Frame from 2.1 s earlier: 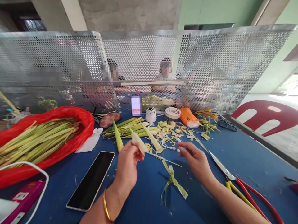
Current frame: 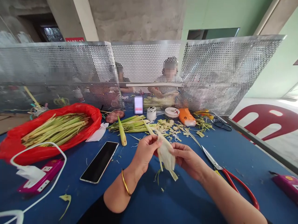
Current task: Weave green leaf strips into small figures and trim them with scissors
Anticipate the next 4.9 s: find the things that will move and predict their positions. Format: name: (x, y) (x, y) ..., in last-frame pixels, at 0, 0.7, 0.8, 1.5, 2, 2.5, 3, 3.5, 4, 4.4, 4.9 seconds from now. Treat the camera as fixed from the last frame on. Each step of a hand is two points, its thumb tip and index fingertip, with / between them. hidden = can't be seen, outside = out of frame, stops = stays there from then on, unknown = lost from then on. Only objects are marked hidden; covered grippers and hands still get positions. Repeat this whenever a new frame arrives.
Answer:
pale green leaf husk: (165, 153) (164, 155) (164, 155) (177, 136) (172, 142) (170, 144) (166, 155) (178, 150) (192, 153) (179, 157) (182, 165)
white tissue: (98, 133) (98, 133) (98, 133) (98, 133) (99, 127) (160, 150) (173, 157) (181, 170) (169, 152) (169, 155) (168, 157)
left hand: (164, 140)/(163, 141) (169, 144)/(168, 147) (168, 143)/(168, 147) (132, 125)/(132, 125) (105, 130)/(103, 130) (160, 137)/(170, 142) (170, 148)/(170, 151) (177, 158)/(175, 161) (166, 143)/(166, 146) (170, 146)/(174, 145) (172, 152)/(174, 152)
right hand: (169, 149)/(171, 152) (163, 153)/(164, 155) (163, 152)/(164, 156) (178, 137)/(179, 143) (172, 140)/(173, 146) (166, 148)/(169, 151) (171, 143)/(171, 143) (180, 137)/(179, 140) (186, 136)/(185, 130) (169, 148)/(172, 136) (170, 152)/(171, 139)

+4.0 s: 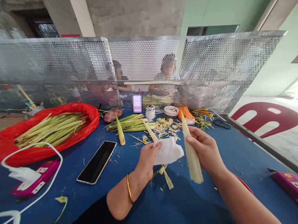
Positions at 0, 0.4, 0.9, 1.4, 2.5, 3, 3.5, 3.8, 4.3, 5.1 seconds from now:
pale green leaf husk: (191, 152) (178, 157) (181, 165) (173, 157) (176, 146) (169, 144) (171, 149) (169, 146) (157, 174) (153, 171)
white tissue: (169, 151) (168, 155) (167, 157) (164, 143) (98, 137) stops
red and yellow handled scissors: (240, 180) (240, 180) (240, 180) (240, 180) (240, 180) (240, 180) (240, 180) (240, 180) (240, 180) (216, 163)
left hand: (165, 142)/(165, 145) (170, 145)/(173, 144) (172, 152)/(173, 151) (168, 144)/(167, 143) (130, 125)/(130, 122) (170, 150)/(167, 149) (170, 155)/(163, 150) (167, 152)/(161, 148) (176, 157)/(169, 160) (171, 154)/(167, 156)
right hand: (186, 135)/(184, 128) (168, 147)/(172, 134) (169, 151)/(170, 138) (166, 152)/(166, 145) (173, 140)/(175, 143) (173, 141)/(173, 141) (183, 134)/(183, 137) (186, 131)/(187, 137) (174, 141)/(178, 150) (232, 181)/(223, 165)

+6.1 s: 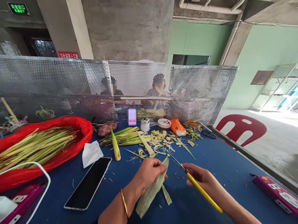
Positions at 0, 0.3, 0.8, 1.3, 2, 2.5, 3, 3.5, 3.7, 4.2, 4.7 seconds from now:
pale green leaf husk: (153, 188) (162, 172) (169, 160) (157, 143) (162, 142) (151, 150) (150, 171) (154, 171) (152, 169) (153, 167) (155, 163)
red and yellow handled scissors: (187, 172) (189, 164) (191, 153) (179, 142) (180, 149) (187, 149) (184, 155) stops
left hand: (169, 166)/(166, 171) (158, 151)/(157, 153) (150, 146)/(145, 139) (158, 146)/(158, 148) (168, 142)/(166, 144) (157, 138)/(157, 138) (161, 158)/(155, 160) (157, 160)/(153, 162) (157, 160)/(151, 160) (155, 162)/(153, 164) (154, 158)/(154, 160)
right hand: (184, 178)/(181, 167) (192, 174)/(184, 162) (180, 158)/(182, 150) (173, 149)/(175, 139) (174, 155)/(173, 153) (189, 154)/(187, 152) (155, 161)/(155, 158) (160, 161)/(156, 151) (160, 164)/(155, 160) (162, 161)/(159, 160) (166, 154)/(165, 158)

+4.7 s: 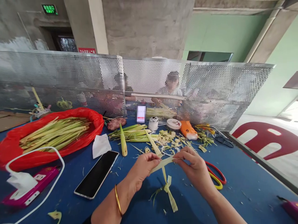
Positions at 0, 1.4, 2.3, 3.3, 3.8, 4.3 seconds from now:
pale green leaf husk: (162, 164) (165, 163) (180, 150) (159, 154) (159, 156) (156, 153)
left hand: (161, 159)/(161, 161) (167, 161)/(167, 165) (165, 157)/(164, 157) (166, 159)/(167, 162) (166, 160)/(168, 163) (162, 156)/(163, 159)
right hand: (175, 157)/(174, 161) (175, 152)/(172, 155) (189, 151)/(186, 152) (165, 163)/(166, 168) (169, 165)/(167, 167) (165, 170)/(160, 162)

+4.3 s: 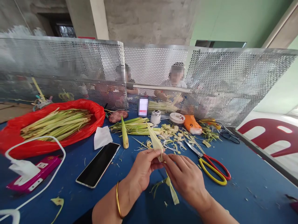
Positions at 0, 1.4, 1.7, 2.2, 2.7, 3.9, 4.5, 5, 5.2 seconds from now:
pale green leaf husk: (158, 146) (166, 149) (166, 149) (163, 148) (165, 148) (168, 147) (165, 148) (166, 149) (168, 149)
left hand: (164, 149)/(165, 152) (174, 159)/(175, 158) (173, 156)/(173, 158) (170, 157)/(170, 159) (173, 158)/(175, 159) (173, 157)/(174, 158) (170, 155)/(170, 159) (172, 156)/(171, 162) (174, 157)/(174, 164)
right hand: (167, 164)/(162, 155) (173, 159)/(174, 158) (172, 157)/(177, 162) (172, 158)/(168, 161) (172, 157)/(174, 161) (172, 157)/(177, 159) (169, 163)/(169, 160) (171, 159)/(171, 163) (170, 157)/(174, 164)

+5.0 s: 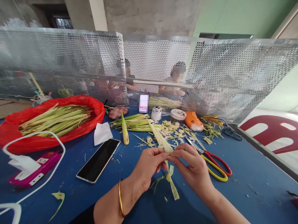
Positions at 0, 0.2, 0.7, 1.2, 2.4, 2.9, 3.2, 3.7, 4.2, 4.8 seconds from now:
pale green leaf husk: (166, 146) (168, 145) (168, 145) (166, 145) (173, 146) (167, 143) (167, 143) (166, 145) (174, 145) (169, 146)
left hand: (172, 152)/(171, 159) (175, 154)/(174, 161) (172, 152)/(171, 160) (172, 153)/(172, 158) (177, 158)/(178, 156) (169, 152)/(170, 152) (170, 152)/(170, 153) (169, 151)/(171, 154) (175, 155)/(175, 156) (168, 153)/(169, 157)
right hand: (171, 155)/(171, 159) (171, 154)/(174, 161) (173, 155)/(171, 158) (174, 156)/(168, 159) (173, 152)/(175, 145) (172, 154)/(170, 154) (172, 153)/(171, 155) (173, 152)/(172, 158) (173, 151)/(175, 147) (171, 154)/(170, 152)

